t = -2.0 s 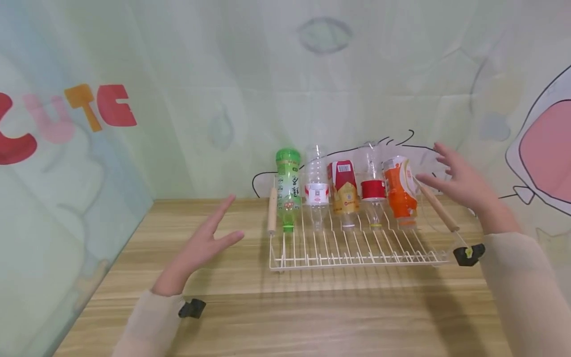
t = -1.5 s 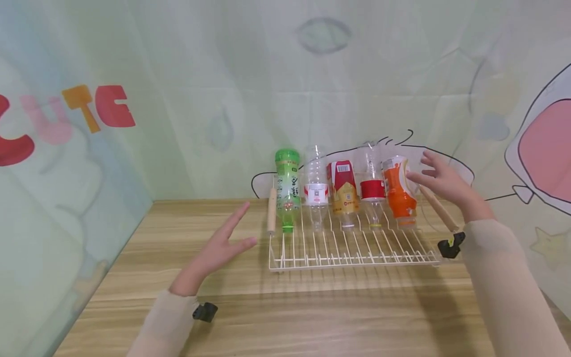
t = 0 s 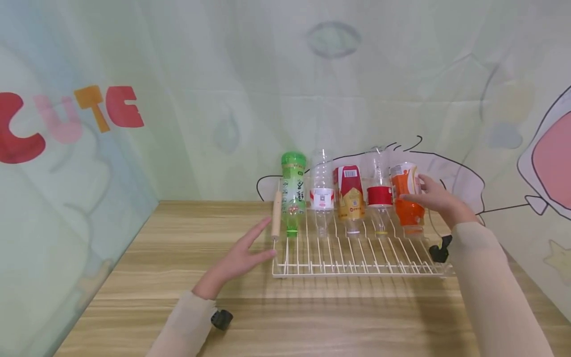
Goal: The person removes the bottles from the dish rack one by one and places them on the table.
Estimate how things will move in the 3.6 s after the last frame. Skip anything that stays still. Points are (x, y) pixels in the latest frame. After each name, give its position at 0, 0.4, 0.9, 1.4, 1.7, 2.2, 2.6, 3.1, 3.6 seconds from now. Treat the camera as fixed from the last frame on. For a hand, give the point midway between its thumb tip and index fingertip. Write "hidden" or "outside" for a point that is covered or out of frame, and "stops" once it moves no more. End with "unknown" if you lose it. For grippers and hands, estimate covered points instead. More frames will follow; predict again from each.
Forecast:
orange-labeled plastic bottle: (408, 197) (408, 198) (409, 196) (411, 194) (412, 192) (413, 180) (404, 171) (386, 172) (370, 175)

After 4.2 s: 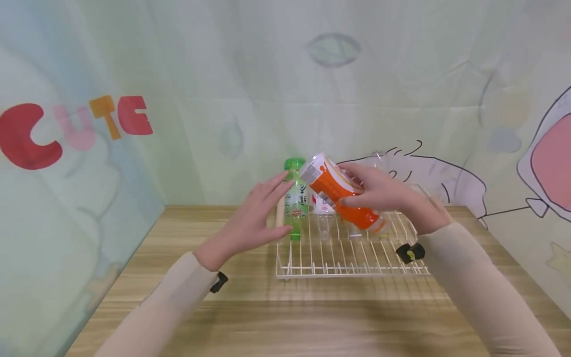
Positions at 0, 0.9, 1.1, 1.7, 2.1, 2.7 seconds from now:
orange-labeled plastic bottle: (343, 194) (324, 218) (322, 221) (321, 223) (319, 220) (310, 210)
left hand: (283, 205) (297, 208) (295, 211) (291, 213) (288, 210) (279, 203)
right hand: (326, 186) (303, 211) (302, 214) (300, 217) (301, 212) (316, 190)

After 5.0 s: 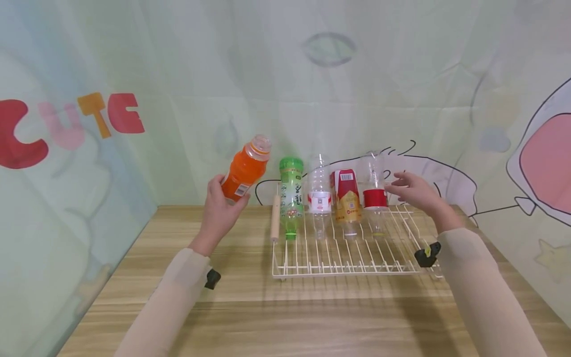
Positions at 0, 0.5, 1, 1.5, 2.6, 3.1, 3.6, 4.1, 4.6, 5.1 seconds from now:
orange-labeled plastic bottle: (244, 174) (246, 177) (244, 179) (244, 184) (245, 195) (242, 195) (243, 194) stops
left hand: (229, 186) (234, 188) (233, 192) (233, 194) (236, 203) stops
right hand: (375, 182) (376, 185) (372, 188) (372, 189) (370, 192) (365, 196) stops

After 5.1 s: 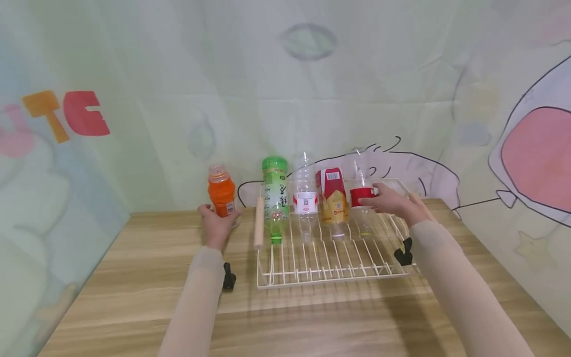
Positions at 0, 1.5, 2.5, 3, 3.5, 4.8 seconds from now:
clear bottle with red label: (361, 195) (367, 180) (344, 174) (331, 188) (321, 203) (313, 219)
left hand: (216, 206) (241, 178) (276, 186) (280, 191) (281, 195) (283, 214)
right hand: (353, 193) (358, 180) (340, 176) (326, 188) (313, 202) (303, 221)

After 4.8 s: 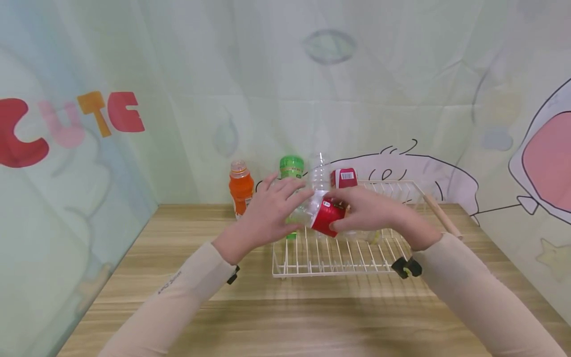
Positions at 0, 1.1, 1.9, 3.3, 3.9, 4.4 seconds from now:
clear bottle with red label: (325, 214) (318, 216) (301, 206) (251, 180) (239, 187) (231, 193)
left hand: (297, 209) (290, 209) (273, 202) (239, 192) (229, 196) (225, 200)
right hand: (315, 216) (311, 214) (324, 175) (342, 177) (342, 183) (343, 186)

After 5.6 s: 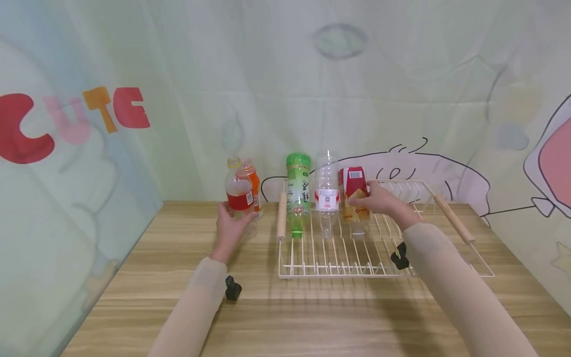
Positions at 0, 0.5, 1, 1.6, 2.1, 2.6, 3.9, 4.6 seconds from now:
red and gold labeled bottle: (355, 198) (354, 198) (354, 198) (354, 198) (356, 195) (365, 184) (346, 191) (332, 213)
left hand: (235, 206) (237, 206) (237, 206) (232, 203) (229, 197) (232, 192) (295, 199) (308, 205)
right hand: (344, 193) (344, 194) (344, 197) (344, 197) (349, 191) (358, 182) (340, 190) (321, 212)

